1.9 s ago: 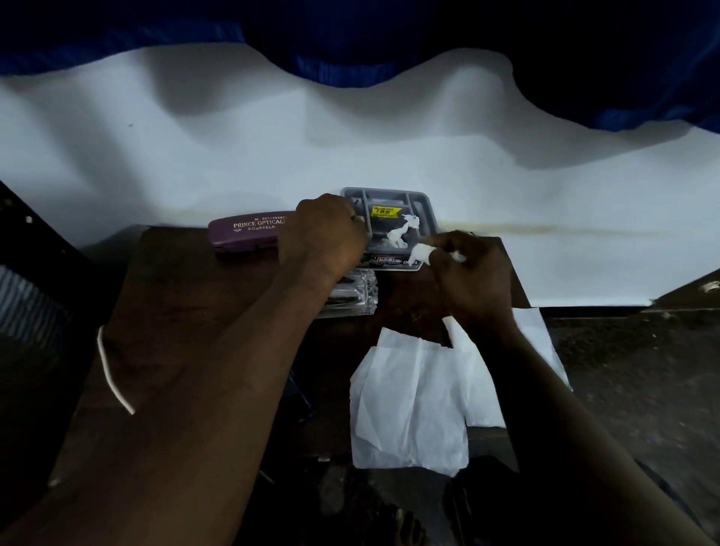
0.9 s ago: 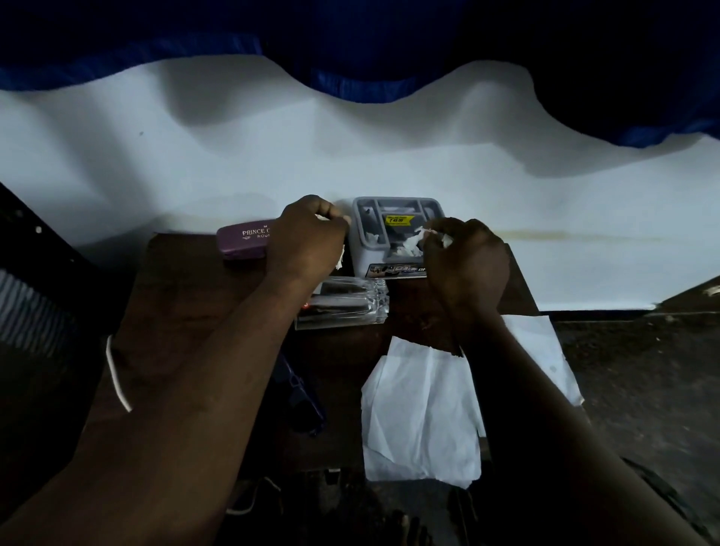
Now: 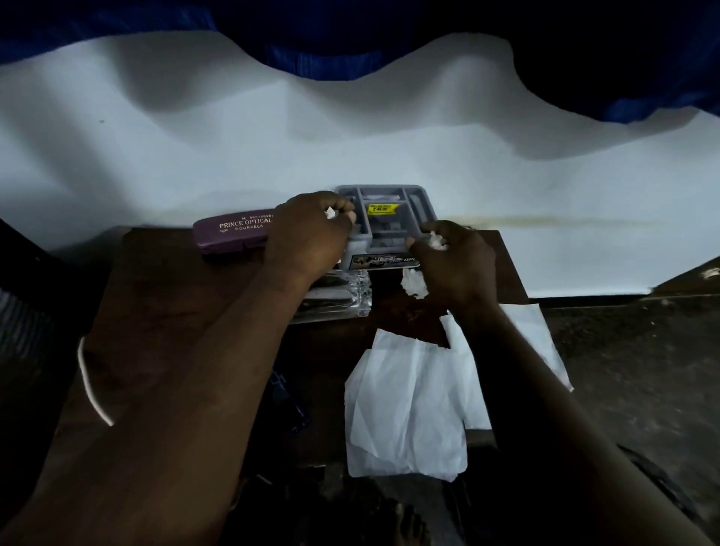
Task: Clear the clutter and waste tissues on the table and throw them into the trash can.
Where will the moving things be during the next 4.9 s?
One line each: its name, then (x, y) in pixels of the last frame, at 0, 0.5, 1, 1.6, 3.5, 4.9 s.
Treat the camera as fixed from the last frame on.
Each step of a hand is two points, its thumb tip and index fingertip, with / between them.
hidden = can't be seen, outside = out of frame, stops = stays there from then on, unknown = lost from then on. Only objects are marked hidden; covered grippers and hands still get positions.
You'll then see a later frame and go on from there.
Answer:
grey plastic desk organizer: (385, 225) (382, 216) (377, 213) (391, 226) stops
crumpled white tissue scraps: (434, 241) (434, 244) (428, 242) (439, 244) outside (682, 542)
crumpled white tissue wad: (331, 213) (338, 222) (328, 211) (315, 195) outside (640, 542)
left hand: (347, 208)/(351, 206) (341, 231)/(344, 216) (335, 237)/(337, 231) (297, 172)/(299, 175) outside (710, 530)/(650, 509)
right hand: (413, 237)/(420, 227) (413, 237)/(416, 232) (411, 234)/(414, 229) (419, 237)/(424, 246) outside outside/(635, 538)

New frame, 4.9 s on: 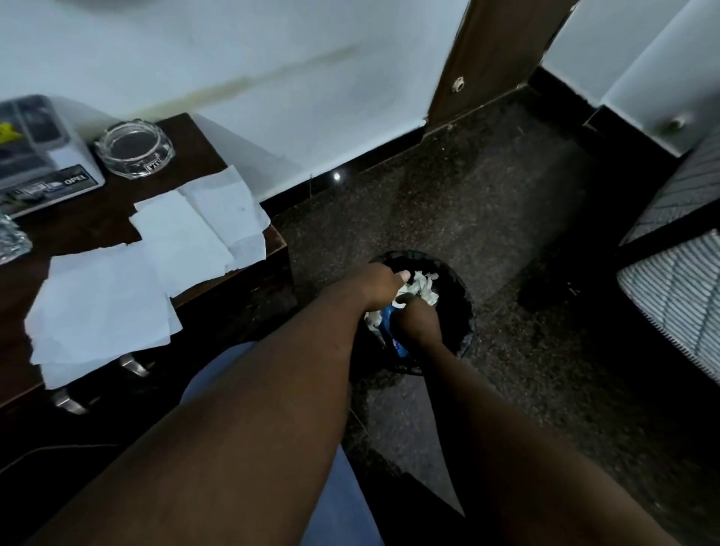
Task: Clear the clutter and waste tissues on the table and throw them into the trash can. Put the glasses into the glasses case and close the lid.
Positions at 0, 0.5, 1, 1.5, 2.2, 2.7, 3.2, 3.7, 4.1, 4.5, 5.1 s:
crumpled white tissue scraps: (419, 290) (385, 296) stops
left hand: (404, 270)/(386, 280) (314, 217)/(318, 245) outside/(5, 300) outside outside outside outside outside outside outside outside
right hand: (399, 316)/(399, 307) (361, 259)/(352, 261) (33, 285)/(7, 302) outside outside outside outside outside outside outside outside

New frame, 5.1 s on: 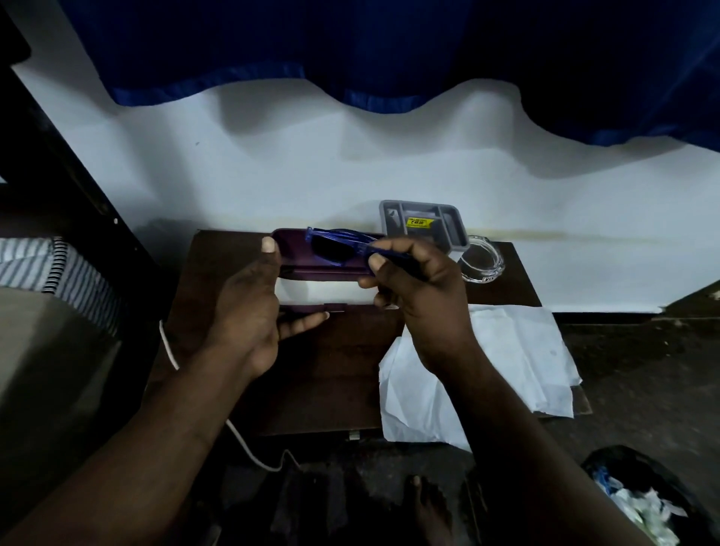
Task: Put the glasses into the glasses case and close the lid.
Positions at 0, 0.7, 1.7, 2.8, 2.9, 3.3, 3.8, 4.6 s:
blue sunglasses: (360, 248) (348, 290) (345, 281) (340, 278) (340, 278) hidden hidden hidden
left hand: (272, 235)/(301, 253) (276, 237)/(301, 261) (272, 231)/(296, 254) (232, 223)/(302, 240) (232, 221)/(301, 240) (301, 257)/(298, 250) (311, 258)/(305, 253) (310, 258)/(304, 260)
right hand: (377, 260)/(374, 248) (362, 290)/(359, 270) (357, 287)/(353, 269) (382, 266)/(388, 239) (383, 266)/(386, 238) (399, 268)/(377, 254) (368, 271)/(375, 245) (368, 256)/(365, 264)

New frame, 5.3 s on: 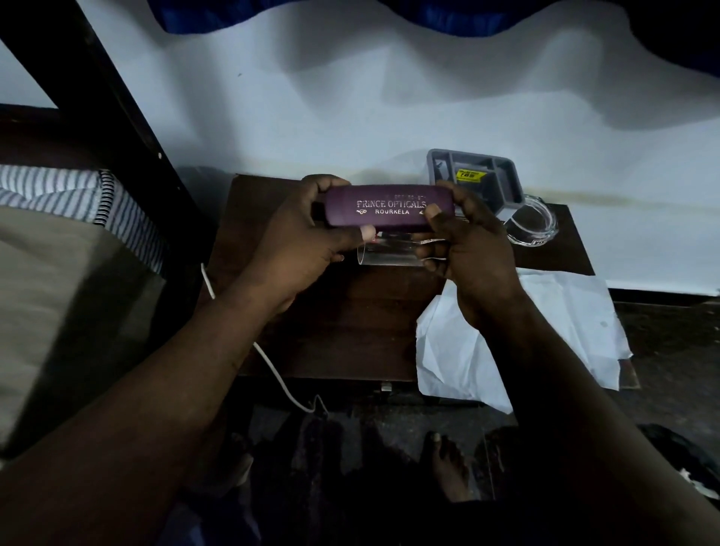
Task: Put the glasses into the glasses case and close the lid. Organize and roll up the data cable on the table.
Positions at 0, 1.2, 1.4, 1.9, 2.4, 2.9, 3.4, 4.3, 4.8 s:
purple glasses case: (388, 207) (344, 203) (354, 198) (366, 194) stops
flat white paper napkins: (457, 355) (457, 355) (457, 355) (457, 355) (457, 355) (457, 355) (457, 355) (457, 355) (475, 348)
left hand: (373, 232)/(352, 189) (331, 222)/(316, 201) (343, 213)/(319, 187) (346, 207)/(326, 172) (347, 203)/(326, 166) (346, 212)/(321, 152) (326, 211)/(336, 149) (422, 297)/(438, 266) (454, 323)/(426, 309)
right hand: (428, 207)/(431, 183) (402, 233)/(402, 224) (401, 232)/(404, 225) (400, 236)/(403, 227) (402, 238)/(405, 228) (408, 239)/(411, 228) (433, 250)/(433, 238) (490, 307)/(484, 292) (528, 317)/(510, 305)

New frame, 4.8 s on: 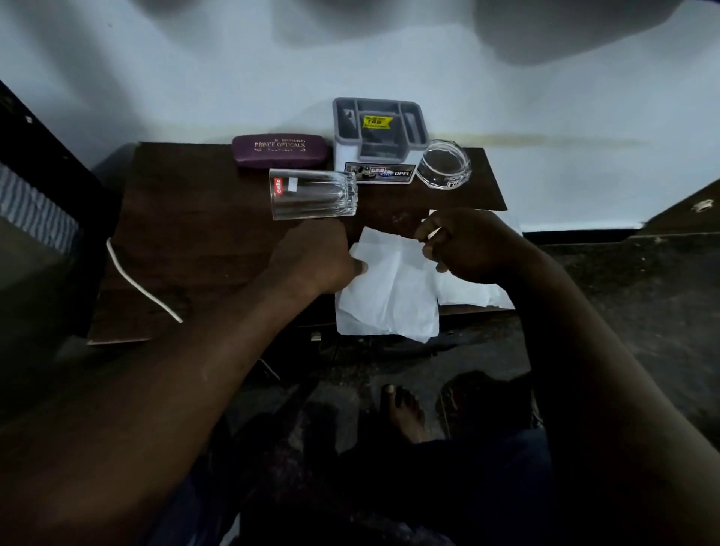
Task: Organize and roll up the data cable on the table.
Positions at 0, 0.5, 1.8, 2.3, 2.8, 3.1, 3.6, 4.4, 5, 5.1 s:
white data cable: (152, 297) (152, 297) (152, 297) (152, 297) (152, 297) (152, 297) (152, 297) (166, 327) (217, 221) (214, 177)
flat white paper napkins: (389, 286) (397, 282) (382, 288) (382, 288) (382, 289) (382, 290) (373, 299) stops
left hand: (369, 265)/(344, 257) (380, 261)/(365, 254) (351, 261)/(371, 231) (352, 261)/(369, 235) (352, 258)/(368, 238) (348, 256)/(362, 239) (313, 247)/(319, 234) (165, 316)/(168, 311) (156, 169)/(150, 175) (172, 192)/(167, 189)
right hand: (433, 250)/(418, 241) (441, 260)/(426, 251) (445, 269)/(454, 263) (426, 267)/(448, 263) (420, 261)/(448, 257) (435, 255)/(444, 249) (335, 261)/(347, 262) (281, 271)/(294, 270) (256, 238)/(235, 237) (263, 205)/(239, 199)

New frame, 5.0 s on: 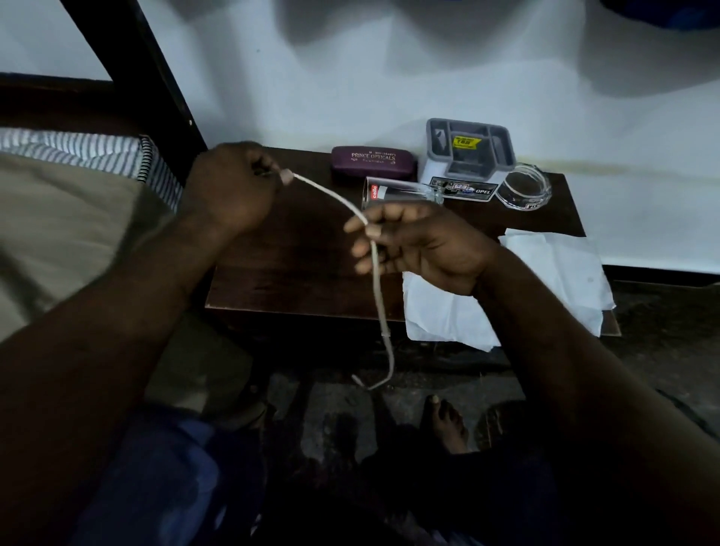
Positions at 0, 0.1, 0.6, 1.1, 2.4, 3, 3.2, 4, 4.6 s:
white data cable: (358, 214) (362, 180) (395, 192) (405, 187) (478, 200) (429, 210) (433, 209) (455, 184) (395, 210)
left hand: (290, 169)/(282, 174) (298, 189)/(290, 186) (304, 197)/(301, 196) (357, 184)/(364, 179) (466, 238)/(458, 237) (413, 195)/(419, 187) (429, 175)/(417, 177) (428, 234)/(412, 245) (387, 163)/(401, 165)
right hand: (368, 233)/(351, 231) (379, 207)/(360, 200) (419, 193)/(392, 207) (434, 193)/(419, 206) (504, 157)/(513, 141) (438, 164)/(415, 214) (438, 160)/(417, 209) (472, 145)/(461, 133) (409, 161)/(377, 199)

